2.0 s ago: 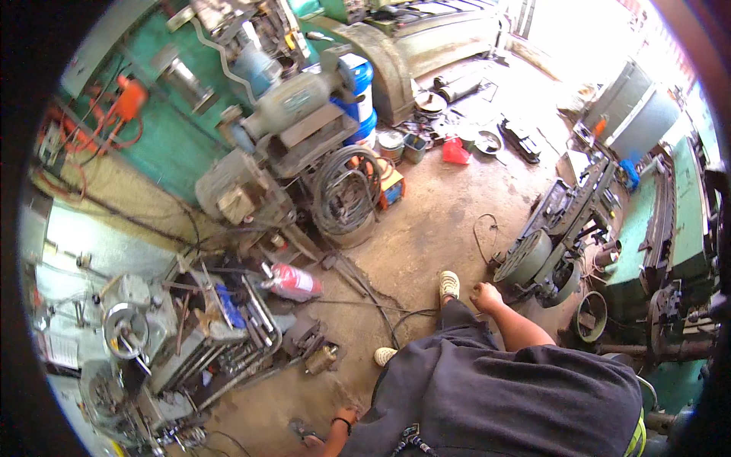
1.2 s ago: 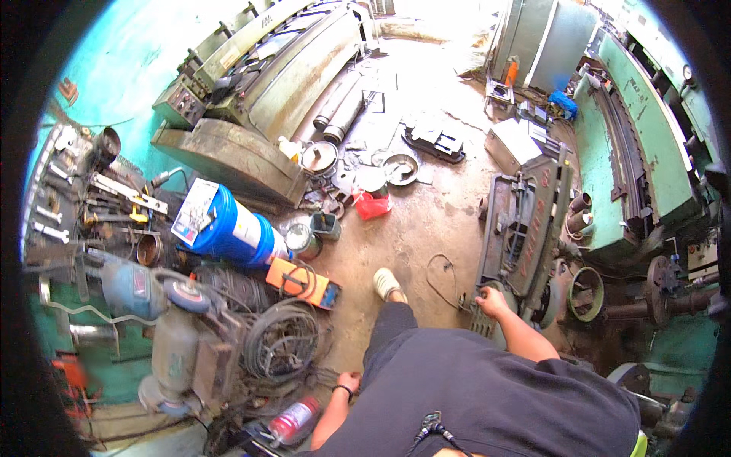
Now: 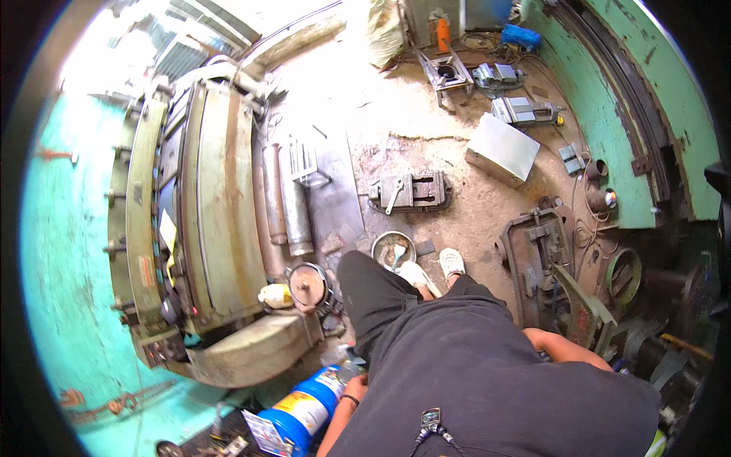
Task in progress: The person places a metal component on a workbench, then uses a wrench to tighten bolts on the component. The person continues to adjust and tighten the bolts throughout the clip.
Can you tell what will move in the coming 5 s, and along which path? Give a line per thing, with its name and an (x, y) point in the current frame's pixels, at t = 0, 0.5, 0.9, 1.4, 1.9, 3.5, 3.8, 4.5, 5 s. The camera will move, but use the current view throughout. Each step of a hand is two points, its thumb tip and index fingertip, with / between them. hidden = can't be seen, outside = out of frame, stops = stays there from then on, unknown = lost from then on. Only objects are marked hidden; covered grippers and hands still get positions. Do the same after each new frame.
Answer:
left hand: (369, 371)/(366, 366) (317, 287)/(317, 282) (259, 241)/(263, 238) (229, 192)/(233, 188) (215, 166)/(218, 162) (394, 120)/(403, 119) (409, 118)/(421, 119) (397, 154)/(404, 156) (401, 150)/(407, 150)
right hand: (514, 351)/(515, 344) (448, 335)/(448, 328) (344, 341)/(352, 341) (280, 309)/(286, 305) (289, 285)/(294, 283) (331, 251)/(335, 259) (291, 246)/(291, 255) (177, 275)/(171, 270) (180, 281)/(171, 286)

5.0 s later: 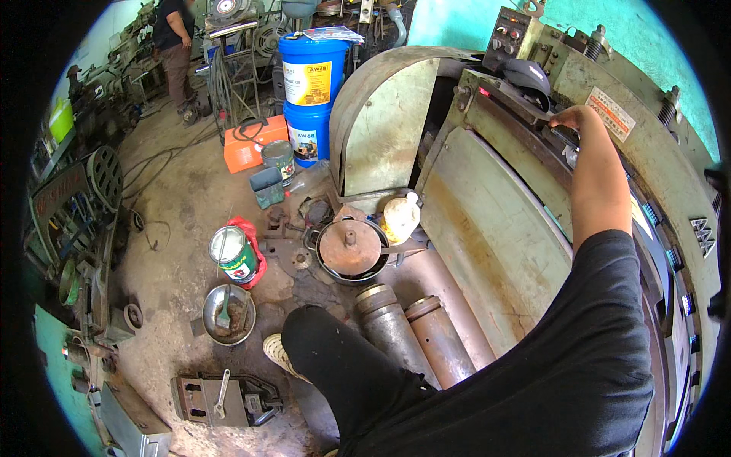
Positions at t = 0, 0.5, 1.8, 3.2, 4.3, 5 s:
heavy grey machine vise: (223, 400) (223, 400) (223, 400) (223, 400) (233, 395) (239, 400)
black smartphone: hidden (575, 146) (580, 91) hidden hidden hidden
left hand: (236, 456)/(231, 456) (235, 456)/(230, 453) (238, 451)/(231, 448) outside (281, 386)/(288, 390) (286, 407)/(292, 411)
right hand: (548, 126)/(561, 120) (559, 133)/(563, 135) (564, 118)/(601, 103) (306, 143)/(295, 117) (232, 382)/(210, 367) (229, 358)/(217, 336)

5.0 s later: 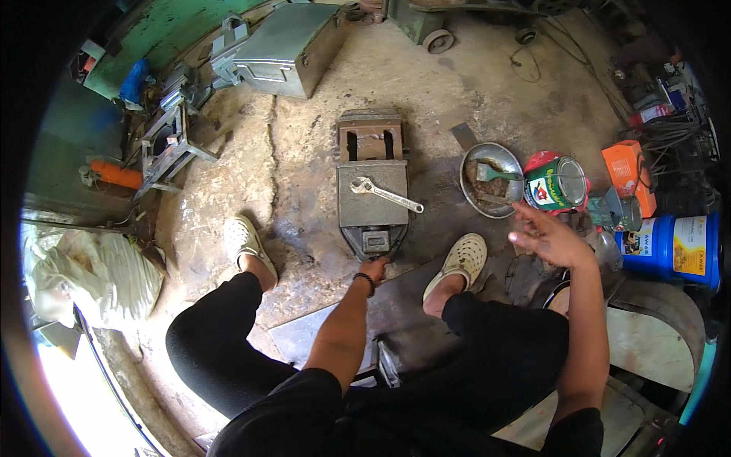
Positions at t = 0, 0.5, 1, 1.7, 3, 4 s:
heavy grey machine vise: (372, 183) (347, 199) (342, 210) (352, 225) (370, 225) (374, 229)
silver adjustable wrench: (385, 194) (385, 194) (385, 194) (385, 194) (385, 194) (402, 210)
left hand: (389, 256)/(383, 263) (307, 267)/(298, 269) (304, 275)/(297, 278) (291, 276)/(286, 276) (305, 233)/(297, 205) (300, 275)/(296, 233)
right hand: (508, 237)/(516, 204) (442, 237)/(444, 204) (345, 141)/(345, 130) (386, 159)/(387, 153) (425, 247)/(436, 241) (417, 220)/(413, 221)

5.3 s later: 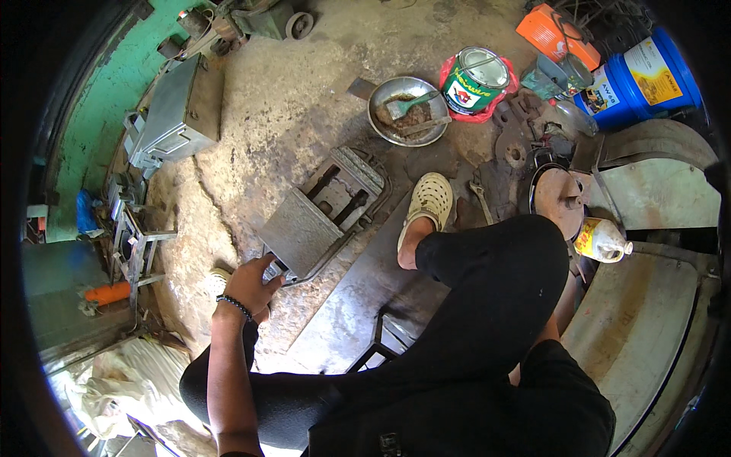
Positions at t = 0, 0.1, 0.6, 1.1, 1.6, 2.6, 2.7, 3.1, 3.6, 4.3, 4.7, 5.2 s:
dark grey sandpaper piece: (362, 88) (362, 88) (362, 88) (362, 88) (362, 88) (354, 80) (367, 85) (439, 115) (353, 155) (339, 197) stops
left hand: (281, 280)/(273, 256) (283, 282)/(275, 257) (277, 276)/(276, 253) (285, 251)/(286, 225) (275, 281)/(267, 250) (238, 271)/(229, 240) (239, 278)/(231, 245) (252, 272)/(244, 242) (265, 283)/(260, 259) (285, 221)/(269, 208) (294, 222)/(278, 211) (292, 222)/(277, 211)
right hand: (485, 232)/(479, 232) (485, 235)/(479, 234) (496, 239)/(493, 230) (545, 270)/(540, 273) (481, 118)/(483, 104) (354, 71)/(356, 67) (361, 75)/(366, 71) (434, 103)/(445, 104) (361, 152)/(354, 146) (356, 227)/(332, 208) (365, 214)/(344, 210) (357, 210)/(358, 186)

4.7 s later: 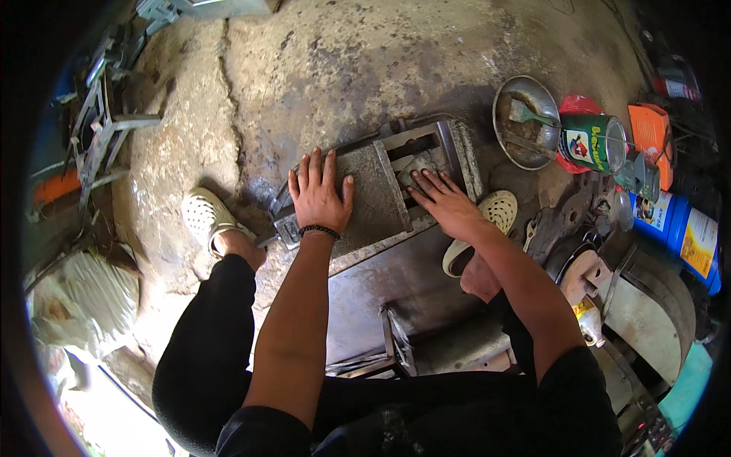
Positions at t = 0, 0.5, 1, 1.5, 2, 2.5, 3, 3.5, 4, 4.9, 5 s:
dark grey sandpaper piece: (420, 178) (422, 178) (417, 174) (433, 190) (423, 166) (420, 160) (422, 178) (419, 167) (417, 167) (419, 172) (419, 173)
right hand: (435, 207)/(412, 188) (432, 202)/(449, 177) (420, 217)/(406, 179) (431, 220)/(423, 188) (422, 203)/(411, 166) (413, 196)/(411, 165) (416, 209)/(410, 176) (416, 208)/(404, 174) stops

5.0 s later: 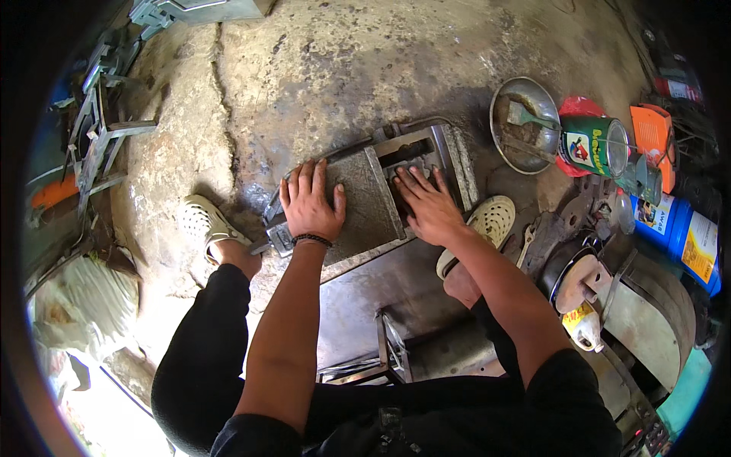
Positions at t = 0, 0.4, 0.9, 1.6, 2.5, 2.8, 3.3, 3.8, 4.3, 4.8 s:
dark grey sandpaper piece: (413, 175) (420, 182) (427, 191) (415, 171) (414, 159) (421, 161) (419, 170) (415, 143) (402, 145) (401, 140)

